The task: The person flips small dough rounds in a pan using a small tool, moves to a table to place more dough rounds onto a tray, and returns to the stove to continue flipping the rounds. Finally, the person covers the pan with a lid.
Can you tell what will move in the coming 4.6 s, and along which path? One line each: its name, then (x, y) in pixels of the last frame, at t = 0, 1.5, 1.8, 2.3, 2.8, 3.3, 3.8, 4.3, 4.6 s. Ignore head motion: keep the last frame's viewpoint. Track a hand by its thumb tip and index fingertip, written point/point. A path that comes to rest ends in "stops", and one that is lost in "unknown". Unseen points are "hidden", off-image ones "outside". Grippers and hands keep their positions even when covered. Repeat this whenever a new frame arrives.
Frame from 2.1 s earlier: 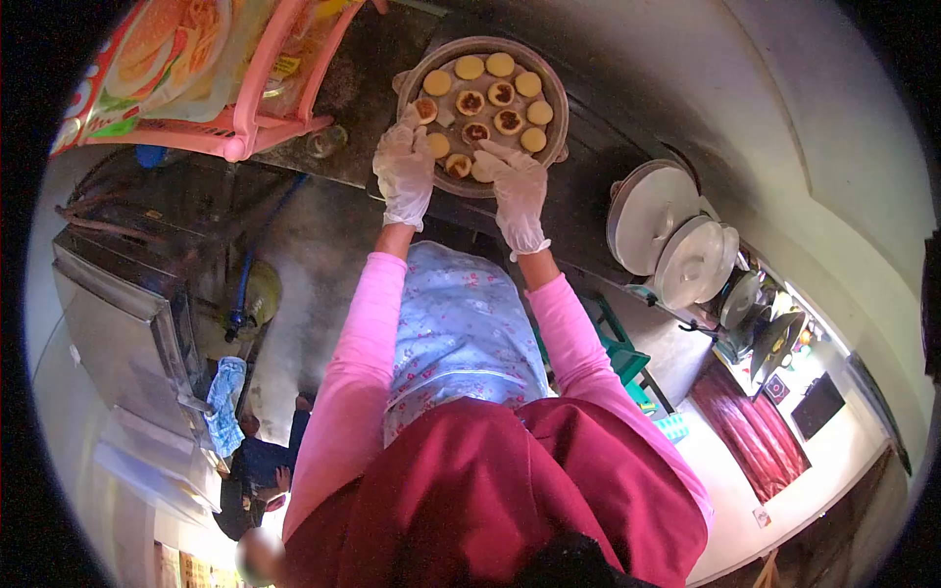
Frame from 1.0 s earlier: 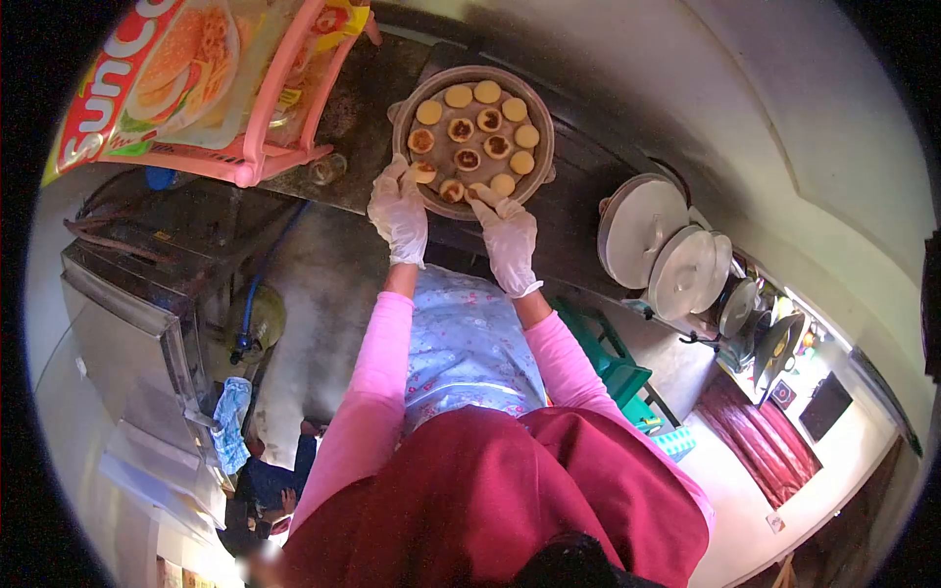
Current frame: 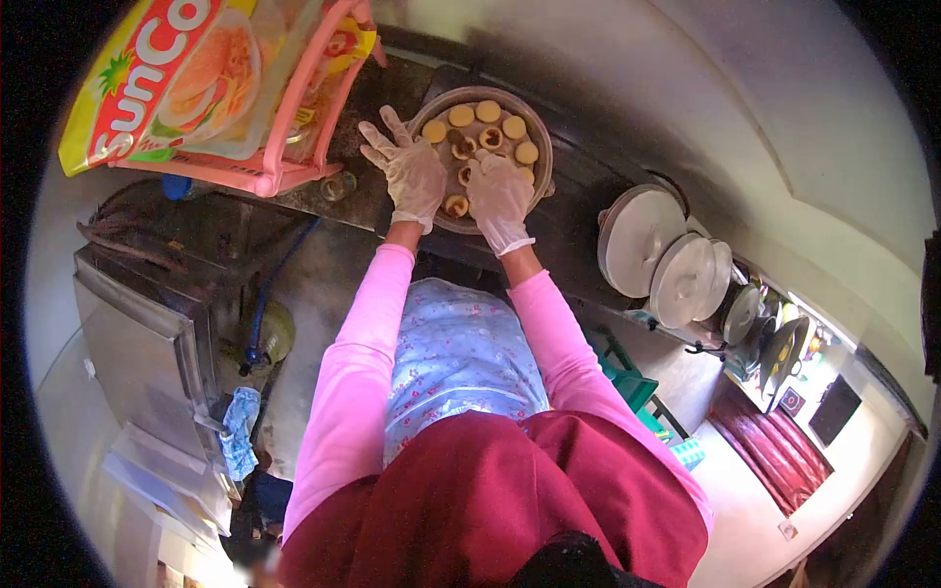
left hand: (436, 154)/(418, 137) (430, 154)/(424, 133) (445, 141)/(443, 115) (448, 138)/(437, 113) (475, 132)/(472, 113) (476, 133)/(475, 104) (478, 135)/(478, 113) (444, 141)/(443, 124) (460, 135)/(462, 113)
right hand: (472, 168)/(478, 159) (480, 166)/(485, 161) (499, 156)/(508, 148) (503, 154)/(508, 147) (522, 144)/(531, 136) (534, 141)/(539, 138) (530, 137)/(530, 130) (512, 158)/(516, 143) (531, 158)/(535, 148)

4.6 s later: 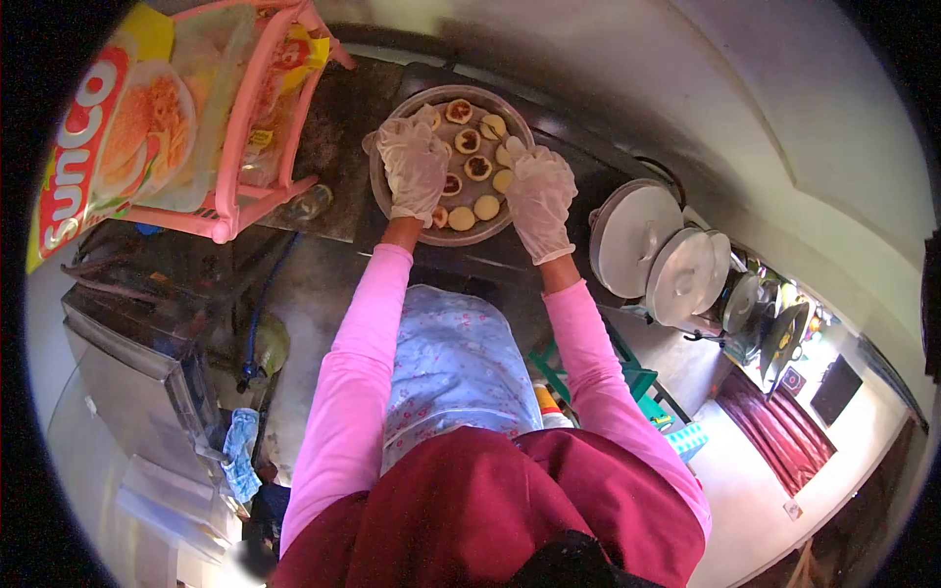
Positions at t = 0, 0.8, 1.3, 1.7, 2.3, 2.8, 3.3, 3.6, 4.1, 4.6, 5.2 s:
small metal flipping tool: (498, 135) (533, 163) (524, 158) (508, 148) (524, 158) (539, 192) (535, 181) (518, 182) (544, 176) (548, 168) (541, 192)
left hand: (433, 142)/(433, 117) (473, 127)/(469, 96) (476, 138)/(478, 103) (463, 132)/(460, 103) (474, 137)/(476, 114) (491, 182)/(494, 162) (498, 158)/(501, 129) (480, 151)/(480, 129) (506, 158)/(505, 137) (501, 178)/(496, 158) (497, 188)/(491, 168)
right hand: (511, 163)/(515, 152) (544, 171)/(547, 164) (533, 167)/(534, 159) (516, 179)/(523, 162) (529, 167)/(533, 158) (542, 213)/(547, 206) (534, 206)/(544, 194) (523, 206)/(527, 188) (550, 204)/(556, 194) (550, 191)/(553, 169) (545, 213)/(549, 211)

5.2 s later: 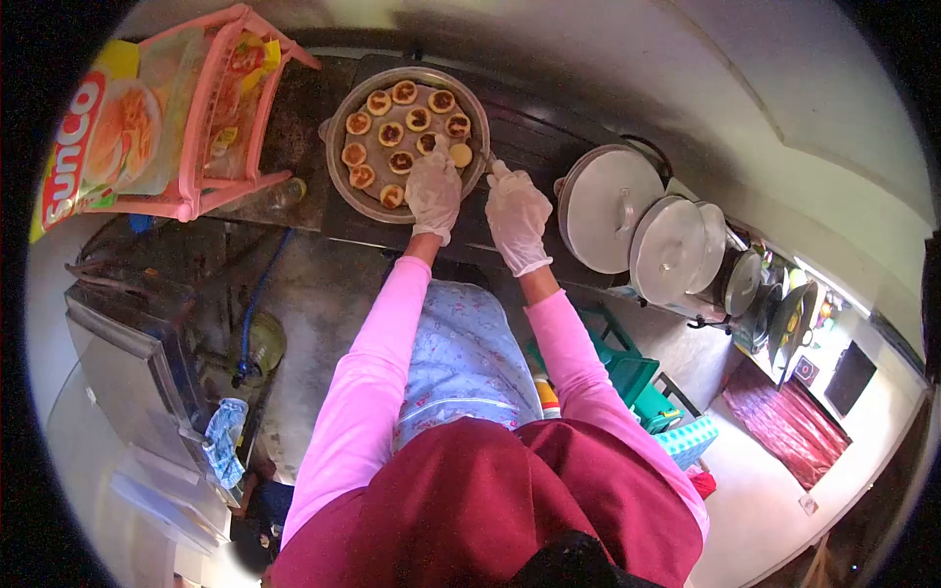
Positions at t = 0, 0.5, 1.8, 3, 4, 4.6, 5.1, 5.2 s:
small metal flipping tool: (488, 157) (490, 146) (501, 144) (485, 160) (477, 184) (465, 186) (469, 162) (476, 151)
left hand: (450, 161)/(443, 142) (437, 173)/(427, 153) (431, 194)/(428, 175) (450, 173)/(440, 153) (437, 193)/(429, 176) (395, 225)/(387, 212) (408, 210)/(400, 195) (411, 211)/(402, 197)
right hand: (493, 178)/(499, 176) (517, 160)/(515, 154) (527, 161)/(529, 149) (519, 174)/(520, 167) (504, 196)/(505, 188) (485, 180)/(488, 177) (501, 180)/(502, 165) (505, 175)/(504, 160)

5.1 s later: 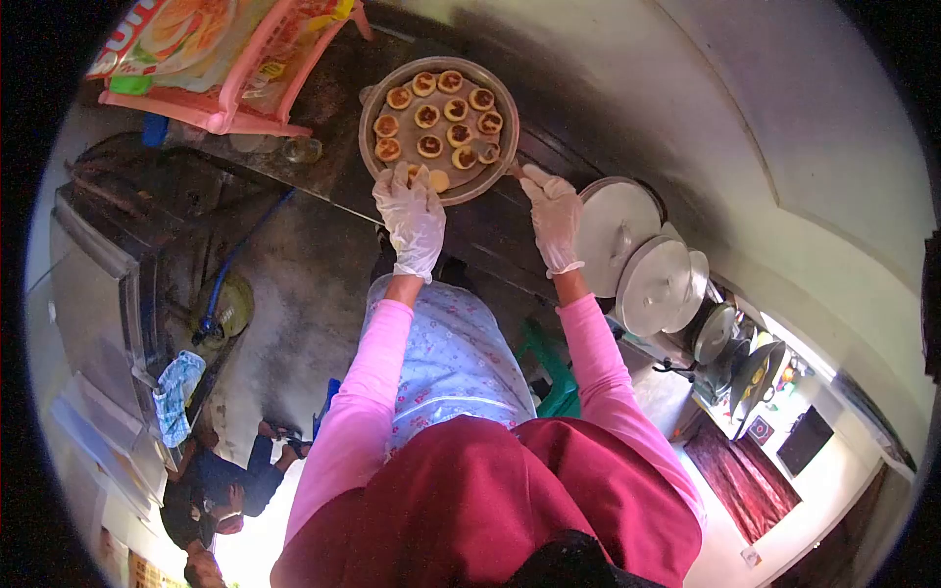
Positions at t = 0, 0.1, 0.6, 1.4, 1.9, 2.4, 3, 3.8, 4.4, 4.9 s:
small metal flipping tool: (500, 159) (510, 150) (498, 169) (477, 168) (458, 164) (468, 181) (474, 189) (471, 186) (456, 180) (502, 167)
small dough round: (437, 181) (437, 181) (437, 181) (437, 181) (437, 181) (444, 158) (435, 177) stops
left hand: (430, 190)/(427, 174) (433, 192)/(428, 176) (427, 212)/(422, 192) (417, 208)/(414, 188) (405, 208)/(403, 188) (412, 202)/(411, 183) (426, 194)/(426, 170) (402, 195)/(409, 176) (380, 208)/(367, 227) (429, 338)/(421, 339)
right hand: (526, 182)/(529, 169) (530, 178)/(533, 164) (511, 186)/(508, 173) (496, 174)/(490, 170) (481, 159)/(477, 161) (491, 192)/(486, 192) (499, 198)/(499, 189) (495, 210)/(492, 200) (468, 202)/(462, 182) (528, 195)/(529, 193)

